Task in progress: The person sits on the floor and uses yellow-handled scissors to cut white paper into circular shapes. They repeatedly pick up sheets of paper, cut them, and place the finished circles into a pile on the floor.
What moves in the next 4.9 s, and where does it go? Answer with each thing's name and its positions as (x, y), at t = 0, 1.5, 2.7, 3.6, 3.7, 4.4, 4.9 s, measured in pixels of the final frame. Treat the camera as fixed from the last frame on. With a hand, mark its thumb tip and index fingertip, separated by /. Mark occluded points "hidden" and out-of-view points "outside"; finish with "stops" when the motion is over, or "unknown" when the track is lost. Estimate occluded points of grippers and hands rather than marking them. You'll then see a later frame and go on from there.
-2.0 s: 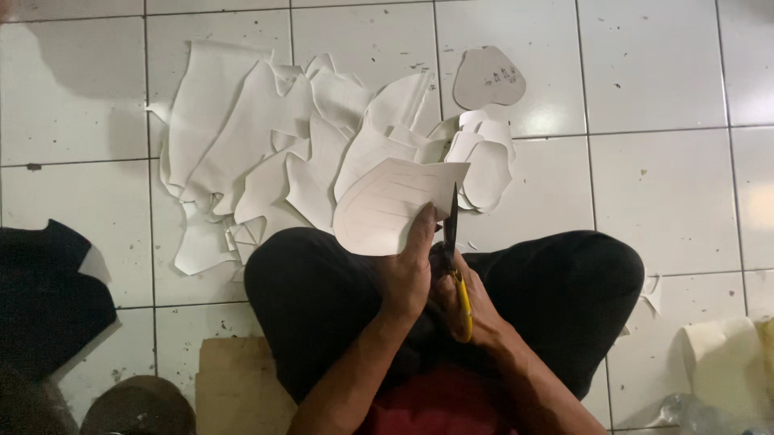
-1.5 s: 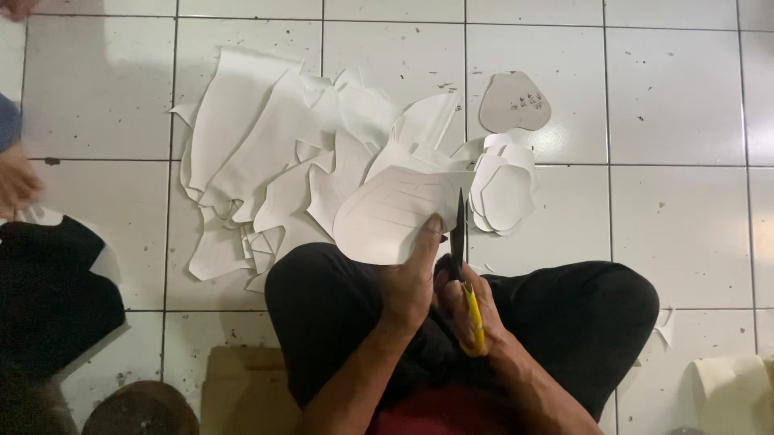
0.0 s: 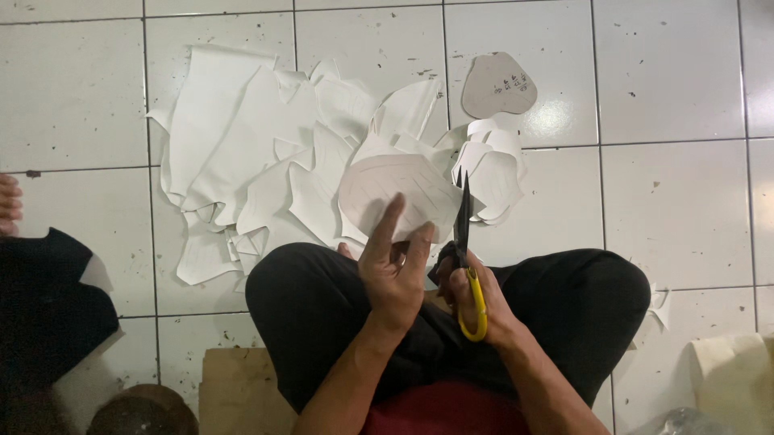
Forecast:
yellow-handled scissors: (463, 260) (473, 263) (481, 264) (538, 271) (537, 267) (513, 258) (470, 308)
rounded white paper piece: (397, 198) (394, 187) (427, 204) (504, 187) stops
large white paper sheet: (377, 145) (377, 145) (377, 145) (377, 145) (377, 145) (421, 190) (492, 242)
left hand: (425, 233)/(359, 206) (408, 227)/(399, 189) (447, 239)/(437, 201) (493, 245)/(479, 215) (464, 225)/(446, 197) (402, 177)/(392, 172) (407, 221)/(406, 181)
right hand: (455, 270)/(440, 282) (466, 279)/(461, 288) (467, 268)/(452, 291) (533, 270)/(511, 284) (530, 268)/(508, 283) (489, 272)/(492, 274) (478, 338)/(444, 325)

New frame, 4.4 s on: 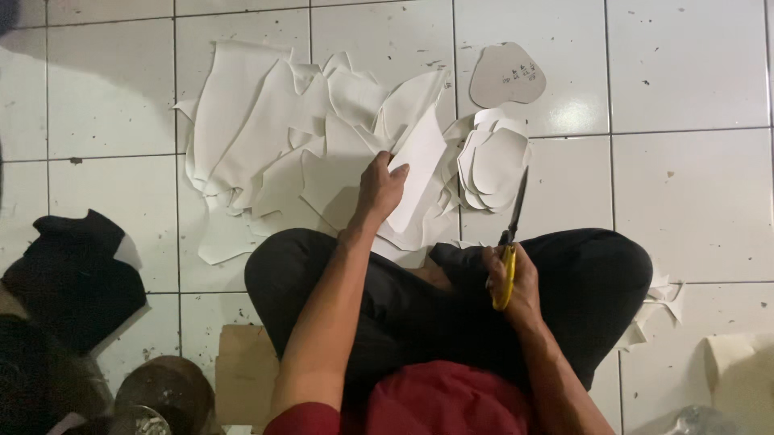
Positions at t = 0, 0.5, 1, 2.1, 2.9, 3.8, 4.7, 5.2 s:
yellow-handled scissors: (509, 242) (462, 283) (456, 281) (463, 280) (459, 294) (455, 292) (473, 264) (490, 251)
large white paper sheet: (415, 167) (417, 171) (392, 169) (397, 189) (383, 237) (385, 259) (416, 285) (438, 247)
left hand: (406, 164)/(397, 160) (399, 193)/(398, 156) (381, 198)/(368, 158) (388, 213)/(379, 166) (382, 236)/(404, 191) (401, 247)/(419, 196) (445, 264)/(446, 204) (442, 234)/(440, 218)
right hand: (486, 254)/(489, 258) (467, 309)/(439, 301) (454, 304)/(435, 300) (450, 293)/(453, 304) (449, 312)/(464, 321) (440, 310)/(444, 312) (456, 276)/(448, 282) (473, 256)/(458, 269)

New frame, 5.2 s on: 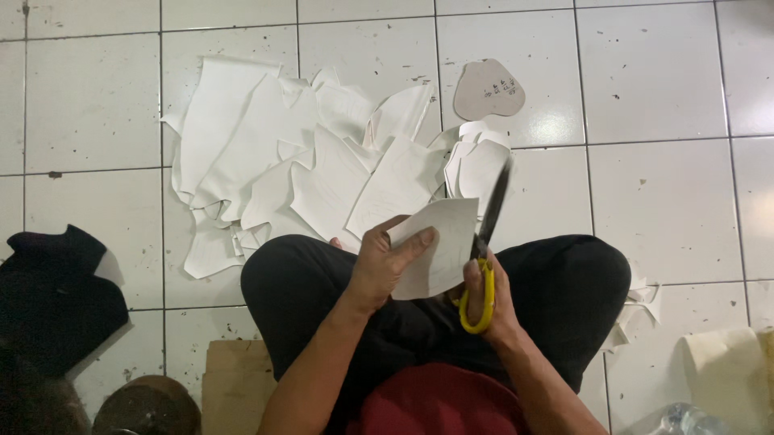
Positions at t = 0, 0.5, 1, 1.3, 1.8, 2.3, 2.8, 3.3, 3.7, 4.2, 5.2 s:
yellow-handled scissors: (483, 251) (467, 270) (474, 282) (477, 285) (477, 279) (480, 279) (491, 275) (509, 239) (465, 275) (467, 279) (466, 269)
large white paper sheet: (433, 248) (418, 251) (404, 261) (390, 266) (397, 272) (392, 272) (382, 276) (449, 221) (395, 211) (398, 208) (412, 222)
left hand: (435, 236)/(432, 221) (423, 230)/(423, 222) (410, 240)/(413, 225) (406, 243)/(414, 242) (420, 251)/(433, 240) (414, 257)/(424, 247) (400, 270)/(421, 255) (431, 250)/(403, 193) (411, 230)/(409, 207) (411, 227)/(409, 207) (424, 229)/(422, 219)
right hand: (466, 257)/(451, 270) (458, 287)/(449, 289) (466, 295)/(461, 300) (470, 303)/(482, 312) (465, 299)/(476, 298) (475, 296)/(480, 307) (484, 297)/(484, 309) (467, 237)/(470, 230) (461, 304)/(445, 296) (458, 292)/(450, 301) (461, 276)/(451, 296)

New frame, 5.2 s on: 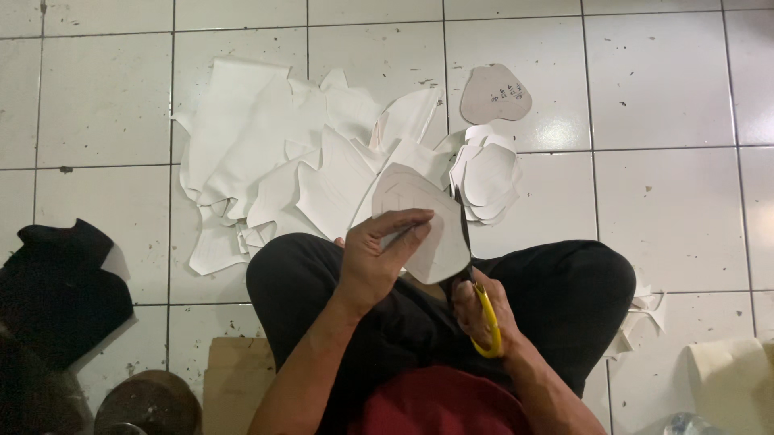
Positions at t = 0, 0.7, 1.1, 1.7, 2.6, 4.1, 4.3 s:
yellow-handled scissors: (472, 273) (468, 277) (466, 281) (468, 276) (481, 290) (552, 251) (551, 251)
large white paper sheet: (420, 224) (416, 253) (406, 258) (409, 277) (384, 279) (502, 168) (502, 168)
left hand: (432, 231)/(430, 221) (424, 253)/(435, 226) (415, 244)/(424, 226) (425, 260)/(442, 242) (405, 270)/(408, 208) (390, 202)/(373, 177) (417, 214)/(403, 206)
right hand: (466, 279)/(456, 300) (458, 290)/(453, 302) (454, 302)/(453, 303) (459, 298)/(452, 296) (473, 306)/(492, 318) (549, 246)/(525, 261) (549, 244)/(524, 261)

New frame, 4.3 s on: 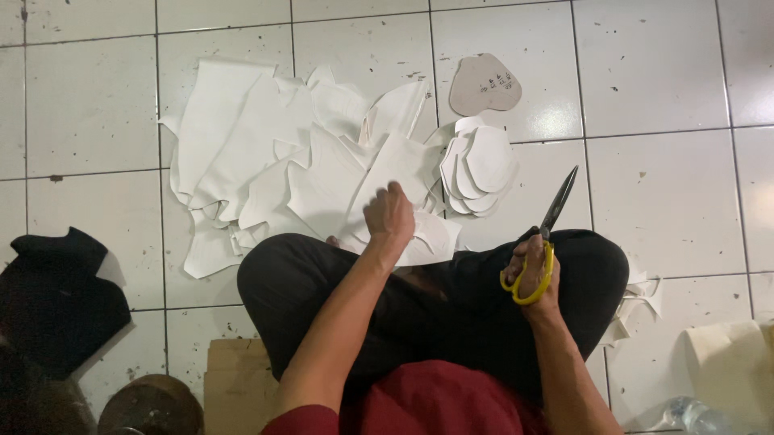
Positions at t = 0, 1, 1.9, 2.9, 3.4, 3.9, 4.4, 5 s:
yellow-handled scissors: (541, 239) (470, 273) (466, 274) (471, 268) (485, 267) (523, 231) (462, 256) (473, 261)
squarish white paper piece: (428, 240) (400, 205) (407, 236) (413, 253) (391, 272) (452, 223) (398, 207) (395, 207)
left hand: (407, 207)/(392, 200) (386, 229)/(393, 195) (395, 246)/(410, 215) (406, 260)/(427, 231) (387, 267)/(416, 246) (408, 280)/(425, 217) (395, 226)/(393, 211) (387, 226)/(385, 211)
right hand: (538, 232)/(514, 250) (471, 291)/(449, 291) (460, 294)/(455, 298) (461, 284)/(458, 290) (469, 284)/(474, 297) (482, 228)/(487, 223) (456, 273)/(436, 267) (462, 270)/(452, 281)

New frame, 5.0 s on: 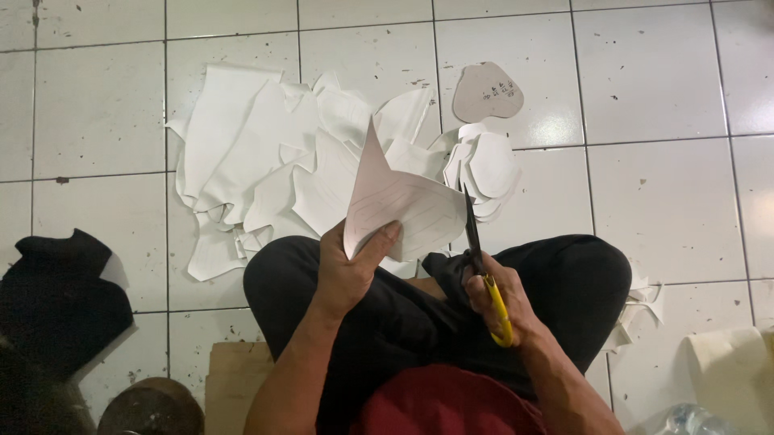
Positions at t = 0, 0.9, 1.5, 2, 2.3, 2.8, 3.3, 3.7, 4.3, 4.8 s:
yellow-handled scissors: (480, 266) (486, 271) (489, 243) (457, 277) (460, 276) (464, 277) (471, 263) (474, 265) (490, 265) (485, 235)
squarish white paper piece: (405, 211) (409, 217) (428, 218) (402, 221) (405, 222) (409, 226) (424, 240) (416, 239) (404, 272) (418, 228)
left hand: (397, 230)/(395, 215) (397, 227)/(404, 215) (438, 248)/(424, 200) (398, 231)/(401, 201) (406, 234)/(405, 207) (411, 233)/(408, 205) (434, 247)/(432, 214) (420, 247)/(427, 211) (410, 271)/(433, 241) (442, 262)/(409, 207)
right hand: (469, 275)/(459, 285) (478, 287)/(477, 295) (460, 243)/(453, 263) (452, 296)/(444, 301) (456, 292)/(449, 301) (457, 289)/(456, 305) (458, 268)/(436, 260) (464, 275)/(457, 286) (481, 272)/(468, 290) (442, 244)/(447, 248)

